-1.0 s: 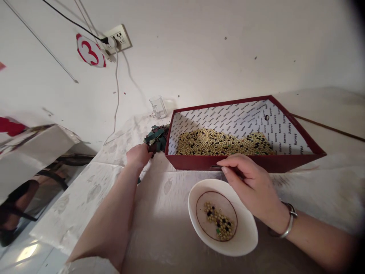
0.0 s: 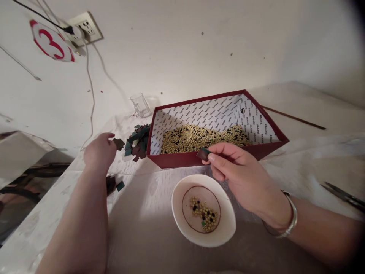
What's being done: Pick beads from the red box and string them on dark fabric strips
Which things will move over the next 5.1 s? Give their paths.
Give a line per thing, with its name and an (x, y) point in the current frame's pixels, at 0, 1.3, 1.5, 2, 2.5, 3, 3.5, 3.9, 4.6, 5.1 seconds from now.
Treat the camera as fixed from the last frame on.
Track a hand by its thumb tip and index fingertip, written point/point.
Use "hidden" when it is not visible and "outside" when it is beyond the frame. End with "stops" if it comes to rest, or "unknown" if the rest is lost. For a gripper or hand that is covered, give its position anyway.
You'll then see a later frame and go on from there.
small dark fabric strip: (204, 154) (197, 164) (197, 164) (196, 165) (194, 175) (196, 186) (199, 191) (196, 196) (190, 186) (191, 173)
brown fabric strip: (119, 143) (141, 148) (140, 147) (141, 131) (182, 156) (192, 170) (192, 176) (188, 171) (189, 170) (191, 170)
left hand: (114, 143)/(116, 137) (136, 150)/(138, 146) (133, 145)/(134, 144) (135, 134)/(132, 127) (173, 159)/(169, 161) (188, 182)/(191, 155) (192, 187)/(193, 173) (184, 177)/(184, 170) (189, 172)/(180, 178) (193, 177)/(181, 182)
right hand: (208, 155)/(206, 155) (202, 163)/(200, 166) (202, 163)/(200, 166) (201, 163)/(199, 166) (201, 173)/(197, 174) (199, 181)/(200, 185) (201, 186)/(201, 187) (199, 191)/(197, 192) (200, 183)/(193, 186) (201, 178)/(197, 182)

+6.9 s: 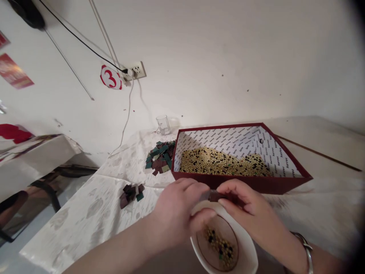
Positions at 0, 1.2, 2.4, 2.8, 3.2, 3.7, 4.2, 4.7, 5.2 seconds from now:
brown fabric strip: (214, 196) hidden (212, 152) (213, 150) (210, 150) stops
left hand: (213, 212)/(209, 195) (226, 160)/(218, 173) (209, 148)/(205, 159) (209, 147)/(205, 159) (206, 144)/(204, 157) (207, 144)/(212, 142) (208, 146)/(209, 134) stops
right hand: (222, 200)/(216, 195) (228, 164)/(230, 175) (211, 159)/(218, 162) (219, 154)/(223, 157) (221, 143)/(228, 152) (214, 148)/(210, 146) (216, 147)/(210, 145) (216, 147)/(214, 150) (215, 147)/(214, 151)

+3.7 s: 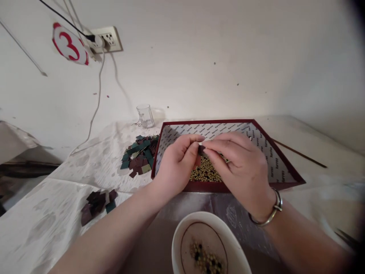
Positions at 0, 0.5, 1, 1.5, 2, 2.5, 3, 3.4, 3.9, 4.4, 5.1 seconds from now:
left hand: (199, 144)/(203, 142) (200, 147)/(201, 131) (200, 147)/(203, 131) (201, 148)/(202, 130) (201, 148)/(203, 130) (200, 148)/(202, 129) (199, 147)/(201, 128) (199, 147)/(201, 128) (199, 147)/(201, 128) (201, 147)/(202, 128) (198, 146)/(200, 137)
right hand: (207, 150)/(202, 147) (209, 149)/(201, 145) (209, 149)/(206, 153) (208, 149)/(207, 154) stops

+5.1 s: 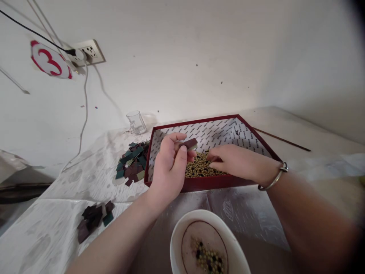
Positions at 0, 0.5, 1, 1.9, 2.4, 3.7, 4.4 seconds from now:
brown fabric strip: (190, 144) (192, 148) (193, 151) (194, 152) (190, 154) stops
left hand: (184, 147)/(186, 139) (186, 150)/(188, 140) (187, 154)/(189, 145) (187, 154)/(190, 144) (188, 154)/(190, 141) (188, 154)/(190, 140) (185, 152)/(188, 139)
right hand: (211, 164)/(212, 165) (211, 167)/(214, 170) (220, 173)/(215, 178) (209, 140)/(208, 143) (198, 153)/(192, 152) (196, 154)/(196, 155) (197, 155)/(196, 158)

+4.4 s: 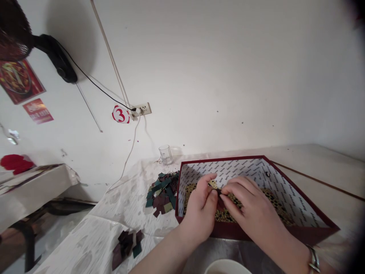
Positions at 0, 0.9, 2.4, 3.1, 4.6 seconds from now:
right hand: (226, 194)/(225, 197) (226, 194)/(226, 198) (245, 265)/outside unknown

